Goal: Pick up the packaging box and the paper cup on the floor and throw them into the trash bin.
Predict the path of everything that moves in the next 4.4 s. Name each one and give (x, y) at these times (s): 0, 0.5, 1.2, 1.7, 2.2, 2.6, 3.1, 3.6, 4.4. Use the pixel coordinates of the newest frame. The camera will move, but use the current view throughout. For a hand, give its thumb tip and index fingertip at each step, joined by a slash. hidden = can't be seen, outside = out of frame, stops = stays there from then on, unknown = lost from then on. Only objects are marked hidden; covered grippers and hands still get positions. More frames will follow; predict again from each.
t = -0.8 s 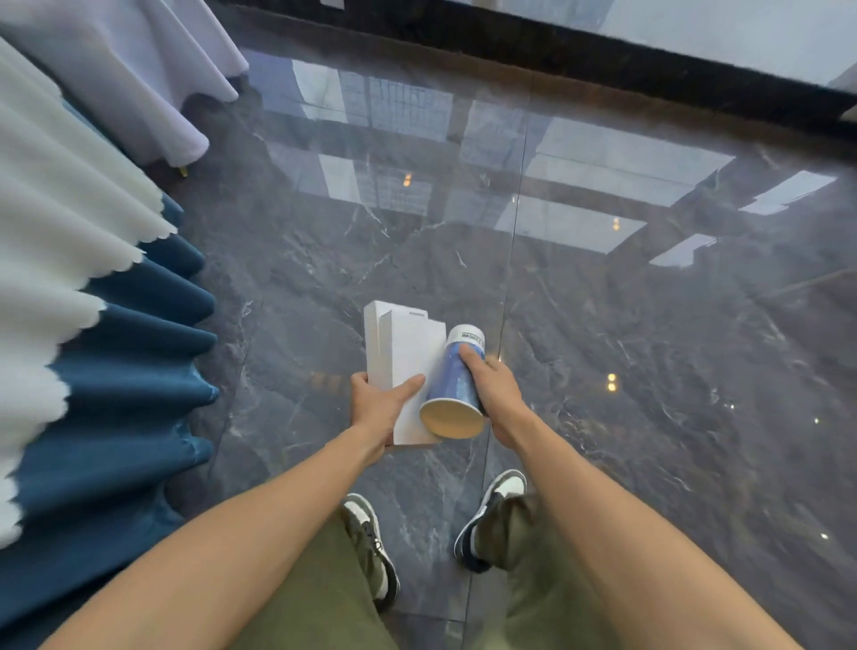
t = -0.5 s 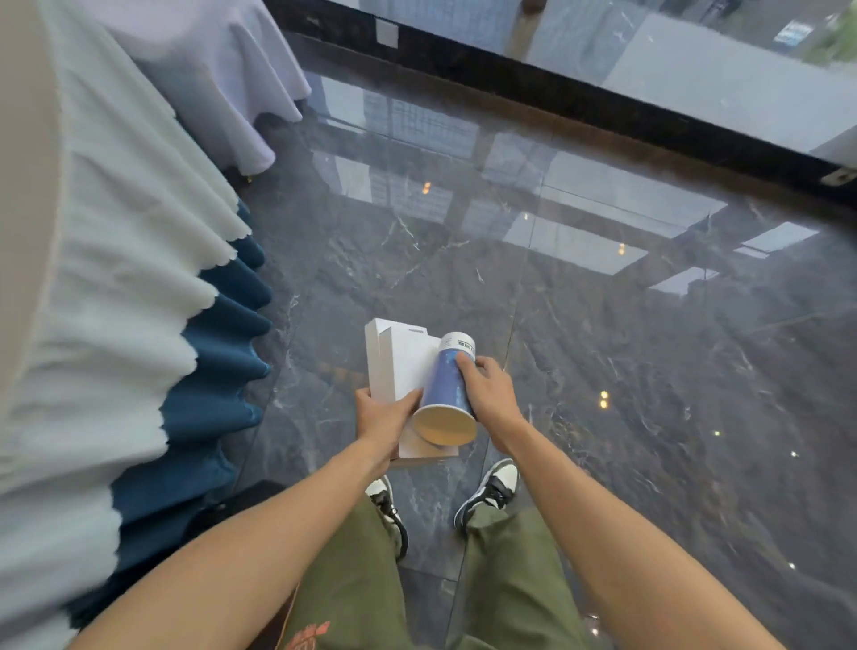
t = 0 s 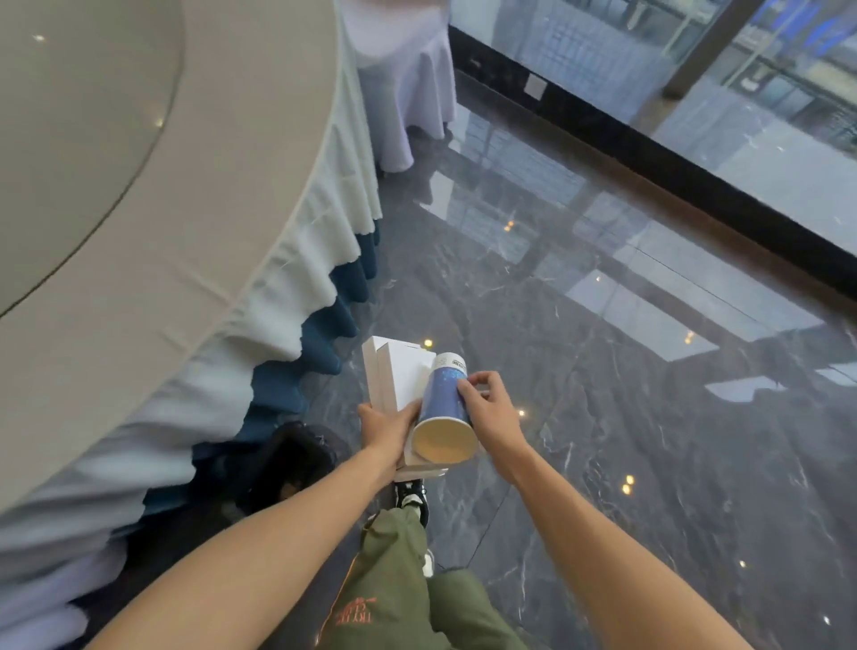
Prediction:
blue and white paper cup: (446, 409) (329, 570) (236, 560) (259, 518) hidden hidden hidden hidden hidden
plain white box: (406, 399) outside outside (3, 625) (36, 578) (53, 567) (137, 539) (115, 510) (115, 510)
white power bank packaging box: (374, 386) (250, 535) (98, 591) (117, 575) (149, 543) (161, 553) (174, 554) (217, 532) (256, 496)
left hand: (424, 405)/(386, 411) (313, 539)/(268, 556) (116, 612)/(102, 600) (135, 585)/(130, 576) (173, 543)/(161, 537) (169, 524)/(163, 539) (161, 545)/(158, 547) (198, 530)/(207, 533) (214, 531)/(221, 522)
right hand: (456, 385)/(459, 388) (300, 599)/(347, 523) (216, 562)/(252, 557) (241, 516)/(279, 520) (228, 525)/(233, 539) (217, 541)/(223, 544) (267, 510)/(275, 523) (251, 509)/(255, 519) (273, 501)/(283, 504)

